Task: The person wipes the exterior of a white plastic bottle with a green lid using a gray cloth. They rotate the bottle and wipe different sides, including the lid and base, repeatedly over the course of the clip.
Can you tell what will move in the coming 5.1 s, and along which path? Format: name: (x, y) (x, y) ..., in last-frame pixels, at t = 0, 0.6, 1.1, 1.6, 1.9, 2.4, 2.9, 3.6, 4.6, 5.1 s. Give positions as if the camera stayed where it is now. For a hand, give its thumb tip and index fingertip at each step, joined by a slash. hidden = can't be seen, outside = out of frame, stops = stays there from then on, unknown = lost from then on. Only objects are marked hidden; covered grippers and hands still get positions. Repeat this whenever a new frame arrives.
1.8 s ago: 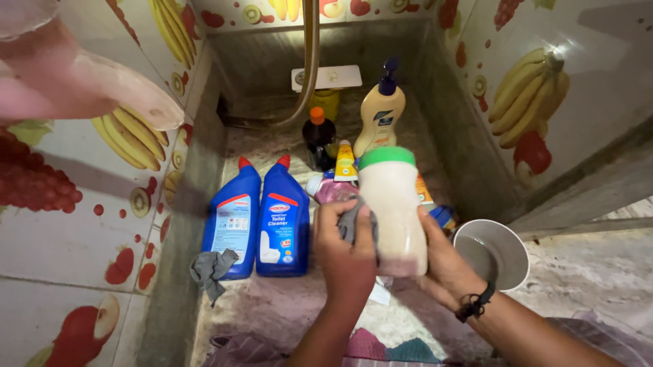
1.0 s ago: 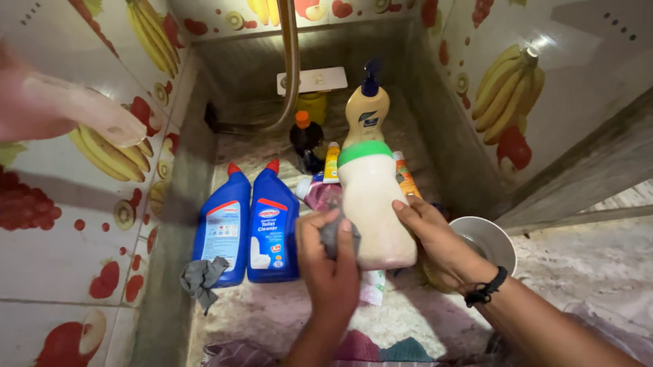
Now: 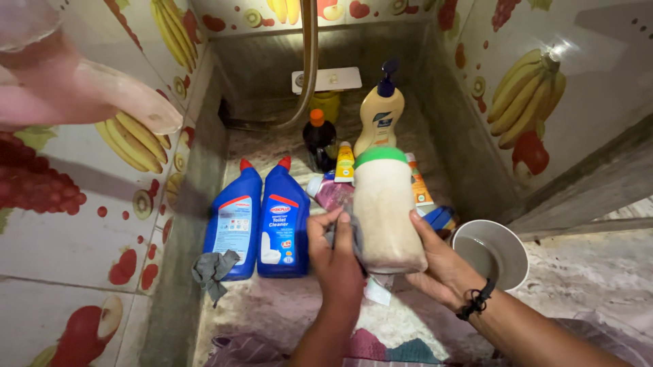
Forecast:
white plastic bottle with green lid: (388, 211) (381, 210) (404, 202) (409, 211) (409, 209) (401, 210) (376, 225) (384, 217) (391, 216) (384, 224)
gray cloth: (349, 232) (389, 227) (375, 253) (384, 223) (413, 242) (347, 242) (347, 213) (352, 224) (350, 233) (342, 231)
left hand: (343, 214)/(342, 211) (402, 243)/(396, 228) (358, 235)/(359, 230) (412, 252)/(408, 234) (435, 277)/(439, 261) (344, 224)/(335, 213) (360, 216)/(354, 199) (365, 226)/(354, 213) (363, 225)/(353, 209) (357, 220)/(347, 208)
right hand: (413, 212)/(384, 217) (407, 209)/(384, 218) (440, 194)/(403, 194) (432, 204)/(398, 210) (437, 198)/(401, 208) (435, 197)/(399, 198) (395, 236)/(387, 208) (398, 237)/(396, 202) (374, 252)/(403, 195) (370, 257)/(399, 207)

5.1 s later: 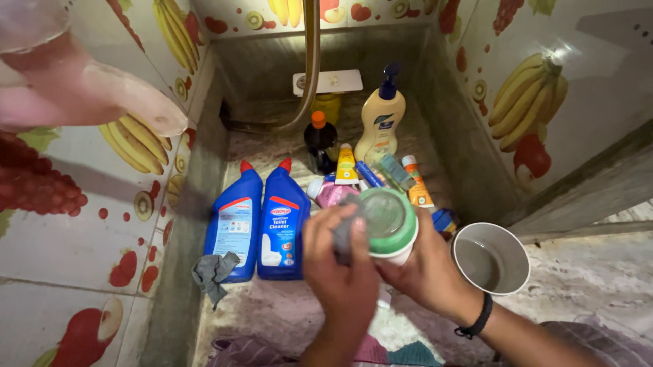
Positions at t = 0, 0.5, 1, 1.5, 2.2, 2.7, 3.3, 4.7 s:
white plastic bottle with green lid: (386, 226) (390, 226) (395, 220) (401, 245) (419, 256) (407, 249) (388, 245) (415, 246)
gray cloth: (345, 232) (357, 233) (354, 231) (354, 233) (374, 219) (381, 217) (358, 235) (404, 220)
left hand: (359, 222)/(350, 210) (372, 230)/(360, 219) (367, 231)/(351, 218) (364, 220)/(361, 201) (384, 250)/(383, 226) (400, 248)/(401, 232) (355, 232)/(352, 218) (408, 256)/(410, 233)
right hand: (372, 260)/(401, 209) (381, 270)/(387, 209) (390, 245)/(407, 199) (426, 248)/(400, 197) (463, 226)/(399, 200) (407, 231)/(391, 205) (380, 273)/(388, 209) (424, 231)/(408, 197)

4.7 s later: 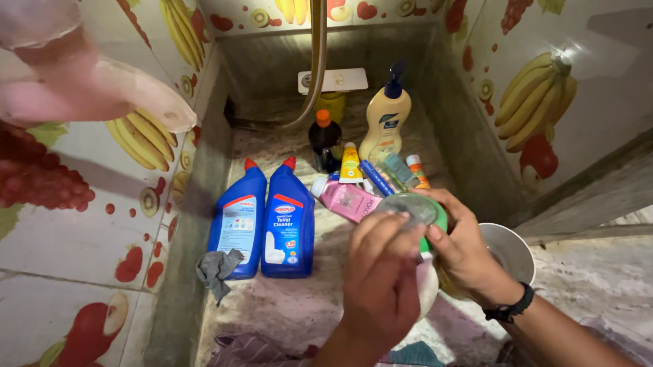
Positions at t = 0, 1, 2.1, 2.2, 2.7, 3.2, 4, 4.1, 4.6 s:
white plastic bottle with green lid: (420, 245) (403, 227) (409, 244) (416, 236) (412, 246) (397, 248) (400, 245) (375, 263) (417, 242)
gray cloth: (410, 218) (369, 242) (368, 252) (379, 254) (373, 243) (400, 221) (398, 247) (406, 250) (376, 242)
left hand: (413, 254)/(416, 230) (382, 244)/(375, 221) (368, 224)/(369, 203) (388, 241)/(386, 217) (376, 223)/(377, 201) (415, 258)/(422, 234) (406, 248)/(400, 223) (408, 247)/(404, 223) (421, 273)/(393, 198)
right hand: (430, 229)/(414, 195) (397, 246)/(427, 188) (433, 237)/(430, 187) (436, 229)/(429, 191) (413, 246)/(421, 190) (418, 241)/(418, 201) (408, 230)/(422, 204) (401, 240)/(411, 211) (449, 224)/(435, 177)

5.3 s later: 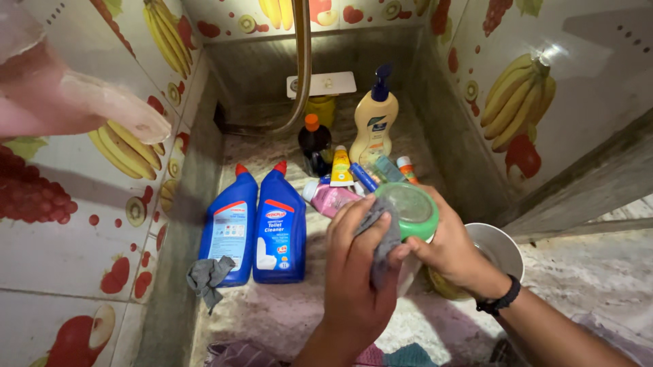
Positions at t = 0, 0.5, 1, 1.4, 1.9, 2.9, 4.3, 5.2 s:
white plastic bottle with green lid: (406, 229) (403, 248) (399, 243) (392, 235) (381, 241) (379, 243) (389, 237) (483, 173)
gray cloth: (382, 234) (359, 237) (392, 270) (375, 250) (363, 243) (360, 240) (319, 246) (436, 276)
left hand: (403, 252)/(383, 219) (367, 234)/(365, 212) (399, 268)/(409, 236) (382, 240)/(378, 223) (371, 235)/(366, 223) (366, 234)/(363, 217) (311, 223)/(313, 220) (419, 284)/(435, 267)
right hand: (406, 241)/(405, 190) (418, 261)/(397, 197) (394, 286)/(383, 209) (385, 267)/(398, 201) (377, 276)/(388, 209) (369, 279)/(385, 214) (379, 251)/(415, 196) (468, 194)/(530, 119)

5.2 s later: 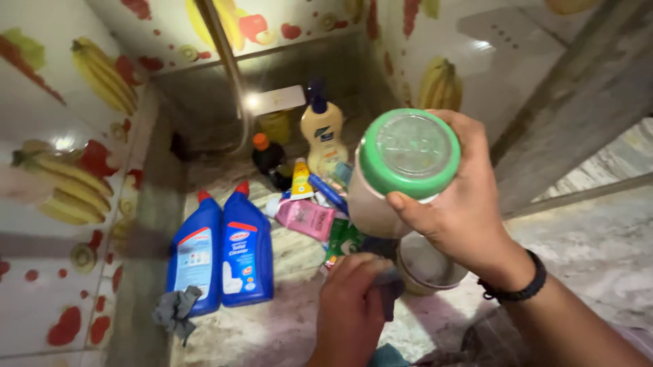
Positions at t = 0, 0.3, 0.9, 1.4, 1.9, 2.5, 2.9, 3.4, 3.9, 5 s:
white plastic bottle with green lid: (400, 173) (429, 159) (411, 165) (400, 169) (404, 166) (404, 169) (400, 171) (410, 160) (411, 164) (292, 277)
gray cloth: (386, 275) (413, 246) (409, 250) (399, 248) (401, 243) (403, 244) (396, 242) (399, 227) (401, 240) (396, 241)
gray cloth: (177, 311) (177, 311) (177, 311) (177, 311) (177, 311) (177, 311) (177, 311) (177, 311) (177, 311) (185, 297)
left hand: (372, 285)/(384, 267) (417, 280)/(428, 262) (408, 276)/(412, 257) (412, 258)/(390, 230) (413, 253)/(405, 231) (427, 255)/(380, 213) (417, 244)/(389, 218) (414, 239)/(417, 222) (421, 253)/(373, 208) (174, 295)/(165, 291)
right hand: (387, 196)/(437, 116) (393, 186)/(447, 113) (384, 186)/(435, 110) (378, 186)/(427, 118) (383, 179)/(432, 114) (384, 180)/(430, 116) (384, 179)/(439, 115) (396, 165)/(452, 109) (396, 168)/(447, 113) (301, 282)/(316, 227)

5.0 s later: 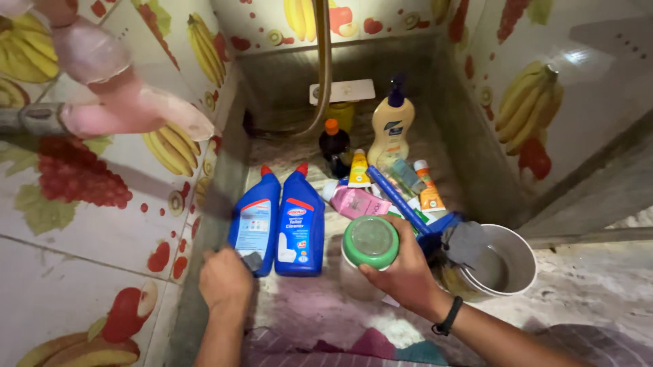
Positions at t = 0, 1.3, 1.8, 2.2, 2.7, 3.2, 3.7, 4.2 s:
white plastic bottle with green lid: (367, 255) (358, 283) stops
gray cloth: (249, 262) (381, 232) (384, 235) (391, 246) (380, 234) (383, 237) (389, 247) (373, 237)
left hand: (238, 259)/(231, 255) (373, 243)/(361, 227) (369, 230)/(367, 224) (379, 241)/(356, 203) (391, 261)/(368, 206) (396, 262)/(381, 224) (385, 235)/(385, 225) (360, 214)/(361, 201)
right hand: (359, 267)/(380, 218) (396, 232)/(396, 223) (408, 208)/(412, 211) (423, 192)/(415, 197) (407, 219)/(409, 185) (412, 240)/(410, 225) (427, 237)/(429, 225) (392, 246)/(393, 233)

